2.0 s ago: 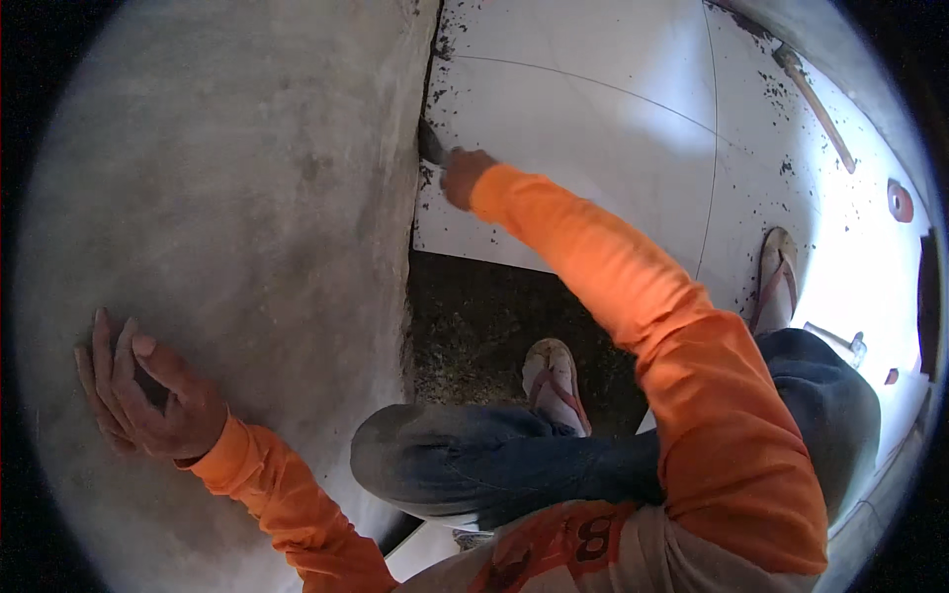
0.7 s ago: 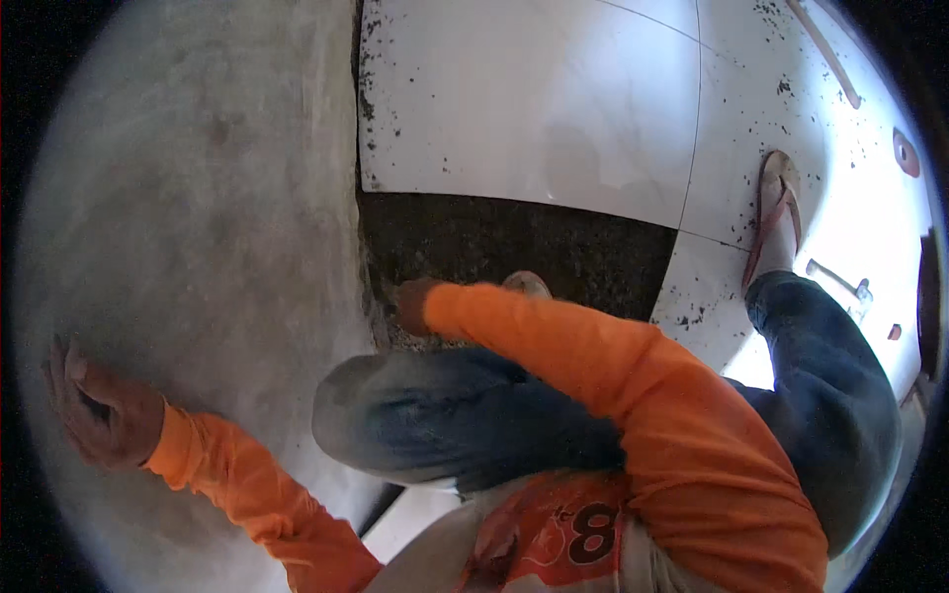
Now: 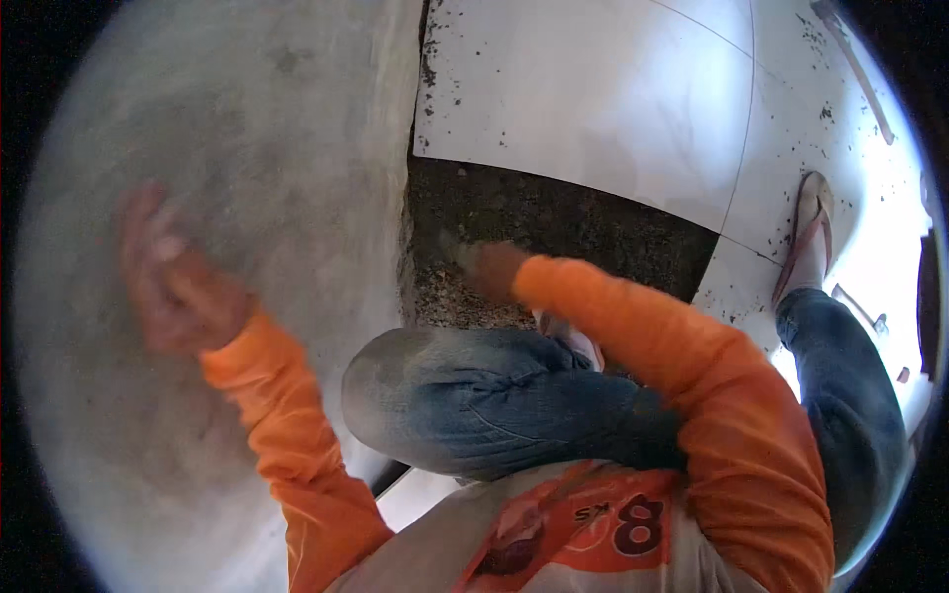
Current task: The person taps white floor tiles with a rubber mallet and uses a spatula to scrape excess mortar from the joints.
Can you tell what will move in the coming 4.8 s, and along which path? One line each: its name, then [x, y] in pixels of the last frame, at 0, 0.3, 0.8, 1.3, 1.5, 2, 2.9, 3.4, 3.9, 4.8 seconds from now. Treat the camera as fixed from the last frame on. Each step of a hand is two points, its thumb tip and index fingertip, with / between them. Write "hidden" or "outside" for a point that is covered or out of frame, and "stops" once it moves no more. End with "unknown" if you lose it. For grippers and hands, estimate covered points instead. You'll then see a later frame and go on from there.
metal spatula: [457, 252] [496, 177] [435, 242] [520, 207] [505, 182] [486, 230] [579, 198] [561, 213] [525, 254] [510, 294]
left hand: [201, 211]/[203, 184] [480, 213]/[476, 204] [493, 299]/[494, 296] [488, 249]/[499, 257] [510, 275]/[520, 283] [513, 287]/[519, 293] [470, 207]/[435, 198] [473, 193]/[448, 177] [494, 248]/[457, 221] [234, 318]/[178, 317]
right hand: [479, 270]/[481, 251] [521, 227]/[527, 214] [446, 267]/[452, 257] [586, 240]/[565, 205] [572, 225]/[540, 181] [544, 253]/[509, 228] [637, 238]/[627, 202] [623, 248]/[612, 212] [576, 279]/[559, 252] outside

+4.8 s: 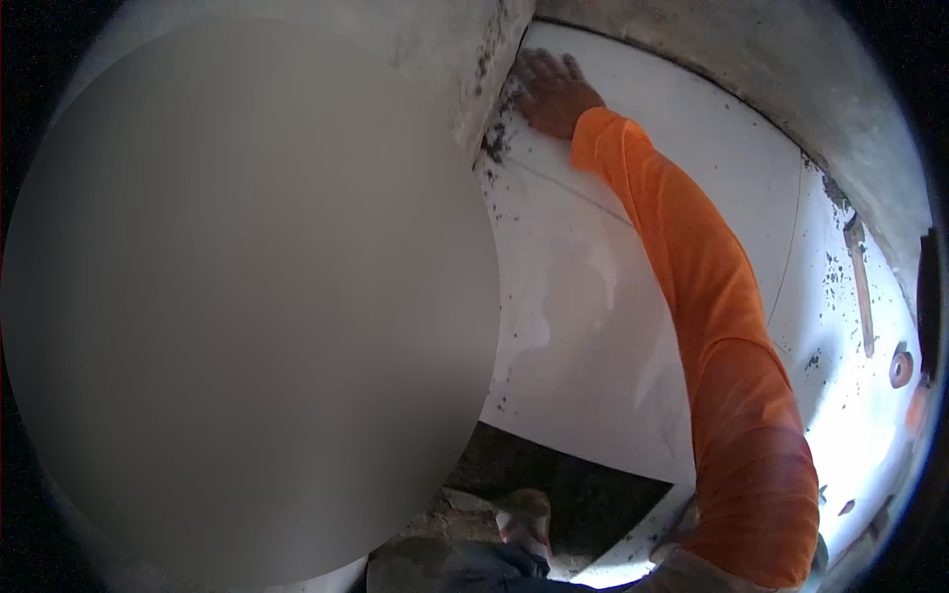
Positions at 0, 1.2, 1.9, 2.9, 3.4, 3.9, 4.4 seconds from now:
rubber mallet with wooden handle: [795, 511] [795, 511] [795, 511] [799, 508] [802, 544] [848, 500] [708, 519]
hatchet with wooden handle: [862, 282] [862, 282] [840, 262] [884, 327] stops
left hand: [250, 567]/[198, 560] [396, 435]/[389, 393] [716, 439]/[730, 394] [830, 377]/[844, 338] [773, 144]/[739, 109] [797, 395]/[806, 360] [743, 453]/[737, 473]
right hand: [522, 101]/[523, 68] [616, 447]/[612, 429] [859, 324]/[872, 314] [796, 495]/[799, 506] [785, 542]/[782, 545] [817, 512]/[809, 511] [710, 540]/[705, 522]

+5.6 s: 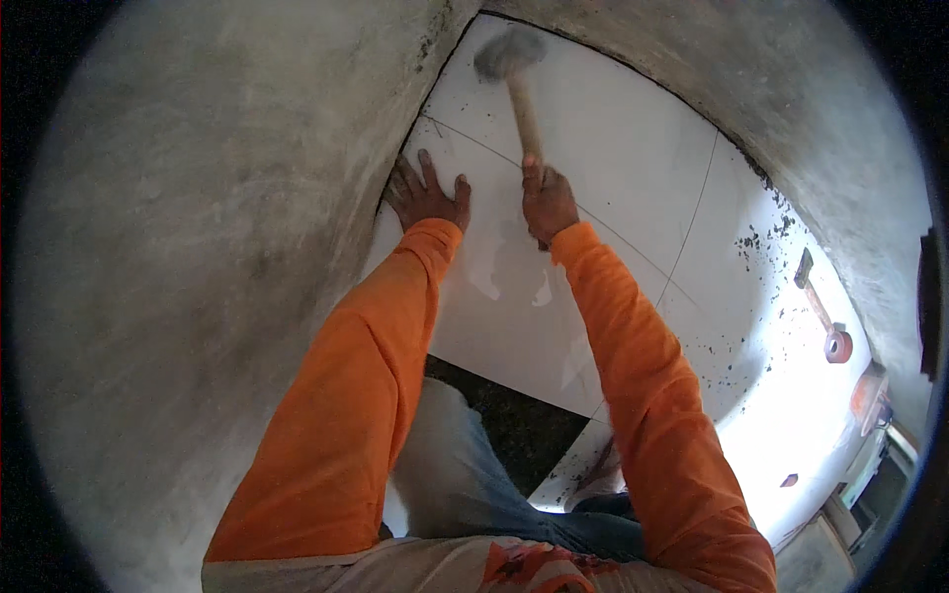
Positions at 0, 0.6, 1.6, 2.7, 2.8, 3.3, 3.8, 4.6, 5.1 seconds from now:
rubber mallet with wooden handle: [519, 92] [520, 66] [495, 32] [560, 106] [511, 33] [503, 25] [549, 42] [588, 98] [583, 148]
right hand: [530, 151]/[533, 173] [511, 151]/[517, 171] [494, 148]/[502, 154] [550, 138]/[545, 159] [530, 131]/[525, 154] [524, 124]/[516, 150] [541, 143]/[540, 134] [567, 157]/[564, 178] [575, 161]/[578, 185]

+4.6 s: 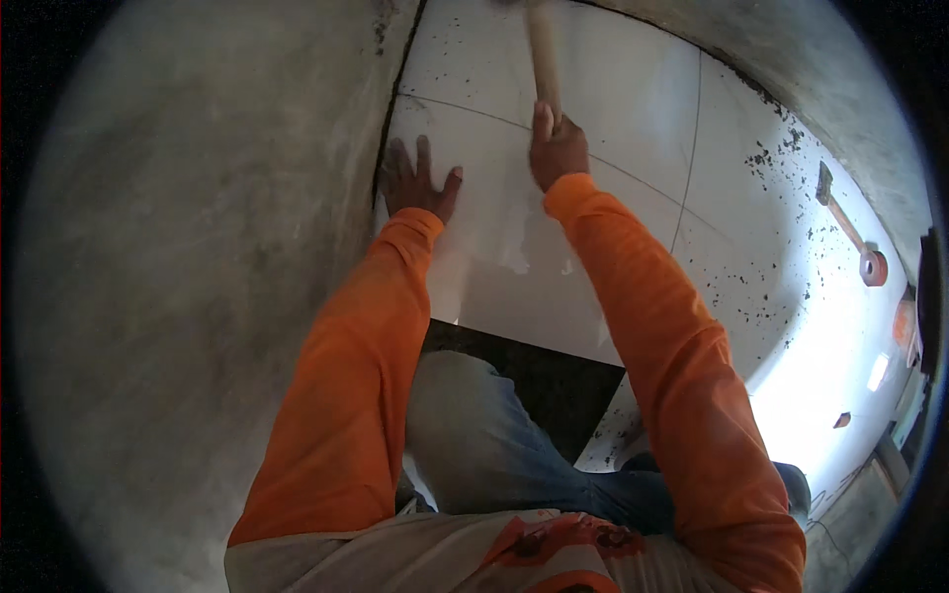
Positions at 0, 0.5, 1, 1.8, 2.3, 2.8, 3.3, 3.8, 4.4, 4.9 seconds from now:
rubber mallet with wooden handle: [541, 37] [551, 85] hidden hidden [430, 187] [436, 197] [400, 167] [412, 167] [457, 117] [479, 178]
left hand: [459, 169]/[419, 137] [456, 195]/[417, 162] [455, 193]/[418, 160] [462, 289]/[455, 248] [425, 281]/[414, 258] [433, 274]/[423, 255] [440, 269]/[428, 257] [433, 282]/[412, 260] [517, 301]/[491, 261] [442, 234]/[397, 219]
right hand: [536, 98]/[543, 121] [546, 100]/[559, 125] [574, 102]/[588, 106] [545, 148]/[569, 135] [467, 289]/[487, 288] [462, 294]/[476, 292] [447, 262]/[466, 266] [469, 263]/[489, 268] [483, 203]/[492, 195] [503, 217]/[529, 210]

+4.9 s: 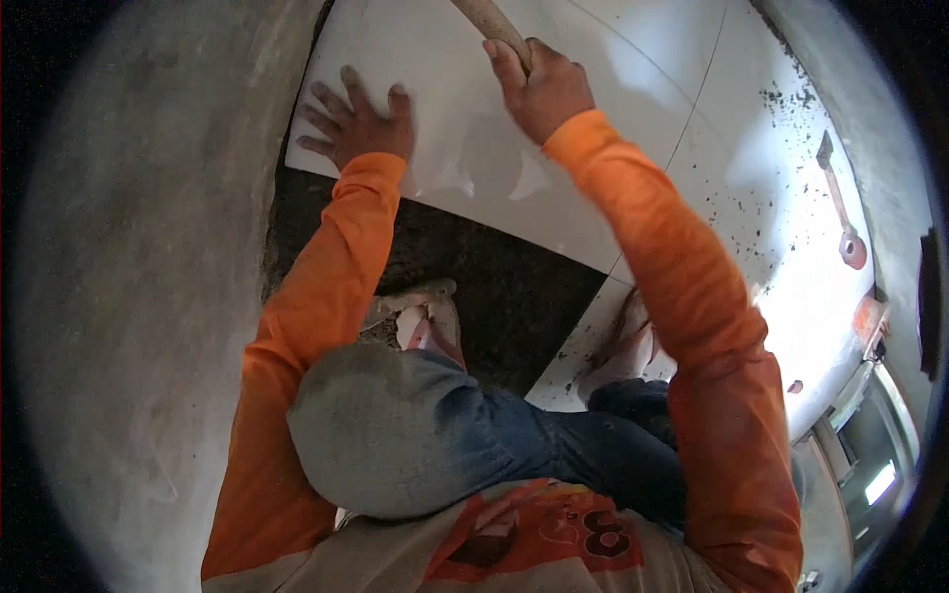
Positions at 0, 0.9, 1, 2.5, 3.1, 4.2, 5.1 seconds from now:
rubber mallet with wooden handle: [480, 15] [511, 30] [522, 39] [619, 179] [543, 149] [507, 158] [541, 70]
left hand: [411, 85]/[356, 63] [584, 297]/[601, 252] [583, 311]/[605, 271] [487, 143]/[461, 93] outside unknown
right hand: [504, 61]/[533, 67] [555, 126]/[577, 137] [552, 130]/[575, 140] [651, 234]/[668, 225] [578, 214]/[582, 218] [542, 185]/[550, 187] [561, 196]/[560, 199]

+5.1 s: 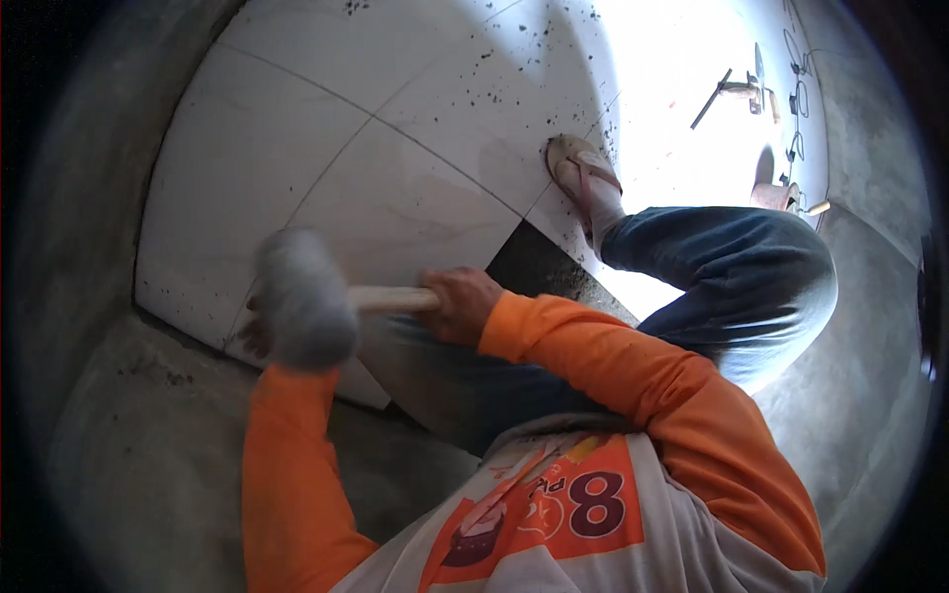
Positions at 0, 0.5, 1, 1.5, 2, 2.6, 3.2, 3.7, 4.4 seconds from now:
rubber mallet with wooden handle: [350, 299] [360, 264] [363, 292] [389, 258] [452, 217] [365, 255] [273, 178] [249, 180] [247, 194]
right hand: [442, 297]/[445, 291] [463, 279]/[465, 269] [441, 295]/[446, 287] [460, 283]/[464, 279] [467, 257]/[465, 244] [403, 249]/[417, 241] [330, 219]/[343, 209] [302, 215]/[320, 211] [318, 220]/[334, 215]

